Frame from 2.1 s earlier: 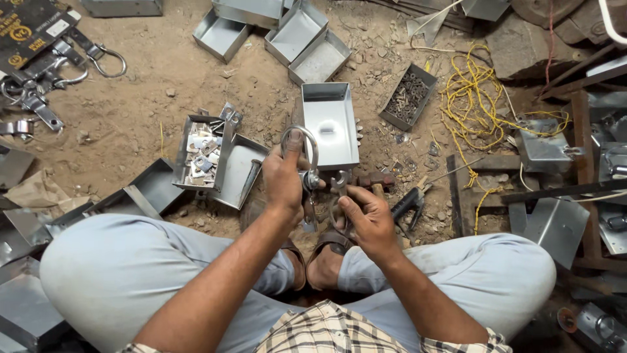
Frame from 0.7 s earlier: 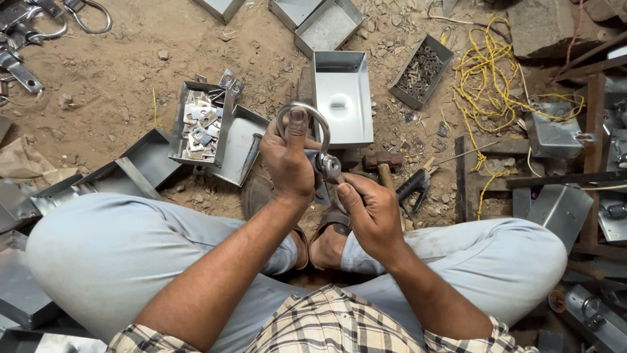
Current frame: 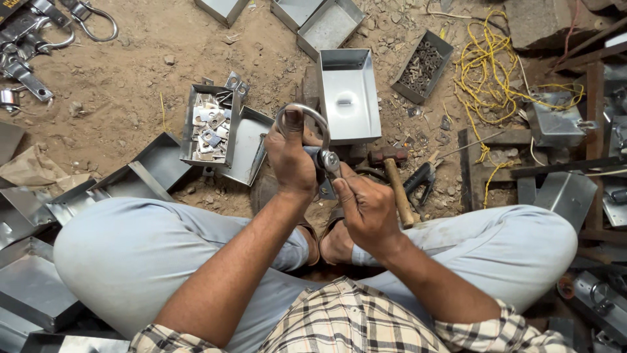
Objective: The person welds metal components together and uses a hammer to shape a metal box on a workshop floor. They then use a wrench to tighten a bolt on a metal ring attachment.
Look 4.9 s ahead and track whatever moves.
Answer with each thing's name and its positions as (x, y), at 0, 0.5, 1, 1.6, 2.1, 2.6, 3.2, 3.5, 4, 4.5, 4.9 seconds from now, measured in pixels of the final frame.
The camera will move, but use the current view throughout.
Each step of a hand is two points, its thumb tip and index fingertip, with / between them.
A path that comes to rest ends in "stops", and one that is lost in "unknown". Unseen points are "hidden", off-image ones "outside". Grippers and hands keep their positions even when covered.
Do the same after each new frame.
steel ring shackle with bolt and tab: (312, 145) (324, 151) (330, 151) (322, 135) (332, 144) (328, 156) (318, 139) (321, 139) (321, 139) (323, 146) (316, 146)
open-ended steel wrench: (340, 180) (351, 169) (357, 165) (482, 199) (366, 166) (356, 180) (344, 172) (343, 172) (344, 173) (357, 181) (342, 179)
left hand: (290, 114)/(306, 128) (309, 100)/(310, 142) (317, 106)/(324, 138) (290, 98)/(306, 125) (293, 105)/(311, 131) (315, 116)/(328, 140) (277, 106)/(299, 122) (279, 113)/(304, 129) (274, 108)/(304, 130) (288, 96)/(302, 126) (273, 102)/(293, 130)
right hand: (339, 182)/(335, 169) (348, 171)/(344, 149) (357, 175)/(362, 157) (488, 181)/(453, 176) (340, 186)/(341, 173) (338, 188)/(340, 175) (350, 181)/(344, 165) (348, 186)/(341, 165) (344, 183)/(341, 162) (358, 181)/(359, 161) (344, 183)/(343, 159)

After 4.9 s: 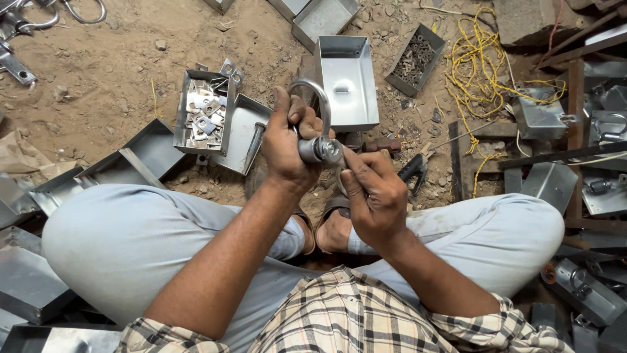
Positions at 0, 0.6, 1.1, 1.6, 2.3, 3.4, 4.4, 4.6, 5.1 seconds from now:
steel ring shackle with bolt and tab: (315, 134) (332, 154) (340, 157) (313, 124) (308, 107) (301, 122) stops
open-ended steel wrench: (346, 166) (355, 170) (369, 175) (338, 161) (328, 185) (302, 184) stops
left hand: (272, 88)/(292, 118) (327, 104)/(323, 135) (324, 108)/(325, 139) (275, 91)/(296, 110) (317, 115)/(306, 95) (299, 118)/(294, 104) stops
right hand: (345, 171)/(344, 147) (356, 172)/(350, 156) (372, 179)/(369, 159) (360, 165)/(351, 172) (331, 187)/(331, 180) (605, 228)/(579, 226) (619, 222)/(571, 218) (616, 221)/(567, 222) (624, 222)/(579, 224)

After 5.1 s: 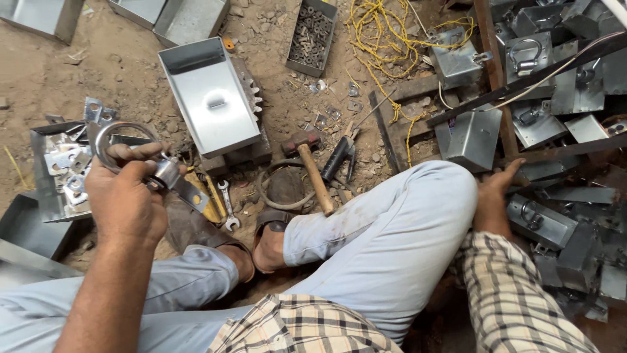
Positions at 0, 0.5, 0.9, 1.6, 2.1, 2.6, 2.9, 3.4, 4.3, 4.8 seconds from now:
steel ring shackle with bolt and tab: (152, 167) (164, 166) (181, 176) (201, 136) (183, 84) (191, 82) (188, 86) (147, 67) (107, 170) (107, 170)
shiny welded metal box with slot: (209, 97) (209, 97) (209, 97) (209, 97) (209, 97) (209, 97) (217, 112) (199, 104) (199, 104) (208, 95)
wooden-handled hammer with reddish head: (310, 165) (310, 165) (310, 165) (310, 165) (310, 165) (310, 165) (310, 165) (310, 165) (298, 162) (304, 147)
left hand: (150, 162)/(130, 151) (135, 144)/(152, 139) (129, 156)/(155, 152) (184, 98)/(187, 110) (184, 35)/(188, 41) (209, 40)/(198, 44) (207, 36)/(193, 36) (132, 32)/(148, 50) (105, 140)/(101, 131) (196, 125)/(190, 130)
right hand: (534, 157)/(503, 166) (372, 168)/(379, 127) (218, 210)/(221, 193) (245, 172)/(241, 167) (277, 155)/(284, 138) (264, 139)/(274, 120) (242, 135)/(255, 110) (264, 115)/(267, 102) (285, 173)/(296, 147) (299, 159)/(307, 156)

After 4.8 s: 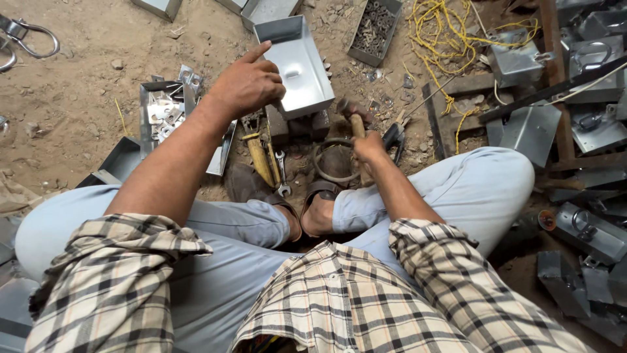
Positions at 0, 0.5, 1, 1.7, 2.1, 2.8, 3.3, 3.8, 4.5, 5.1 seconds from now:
shiny welded metal box with slot: (294, 67) (327, 61) (315, 79) (263, 89) (265, 78) (262, 72) (261, 76) (258, 78) (318, 80) (313, 103)
wooden-handled hammer with reddish head: (359, 130) (366, 100) (362, 98) (377, 99) (360, 94) (340, 80) (340, 76) (335, 63) (383, 137) (385, 168)
left hand: (277, 95)/(272, 99) (323, 103)/(320, 102) (317, 97)/(318, 99) (305, 63)/(294, 74) (301, 47)/(289, 60) (299, 45)/(289, 60) (299, 47)/(289, 66) (297, 52)/(288, 65) (276, 35)/(279, 81) (265, 60)/(274, 104)
right hand: (353, 142)/(360, 140) (354, 109)/(355, 113) (352, 106)/(353, 112) (391, 96)/(367, 109) (358, 89)/(349, 100) (332, 76)/(334, 96) (337, 66)/(341, 91) (334, 54)/(333, 80) (373, 121)/(375, 140) (371, 136)/(372, 149)

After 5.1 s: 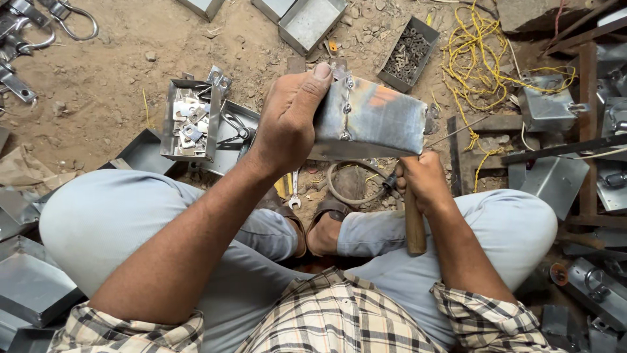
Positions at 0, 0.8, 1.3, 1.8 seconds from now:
shiny welded metal box with slot: (362, 118) (359, 119) (328, 119) (325, 127)
wooden-handled hammer with reddish head: (412, 191) (414, 190) (413, 161) (412, 162)
left hand: (321, 68)/(319, 112) (312, 71)/(319, 112) (278, 77)/(312, 70) (287, 86)/(320, 77)

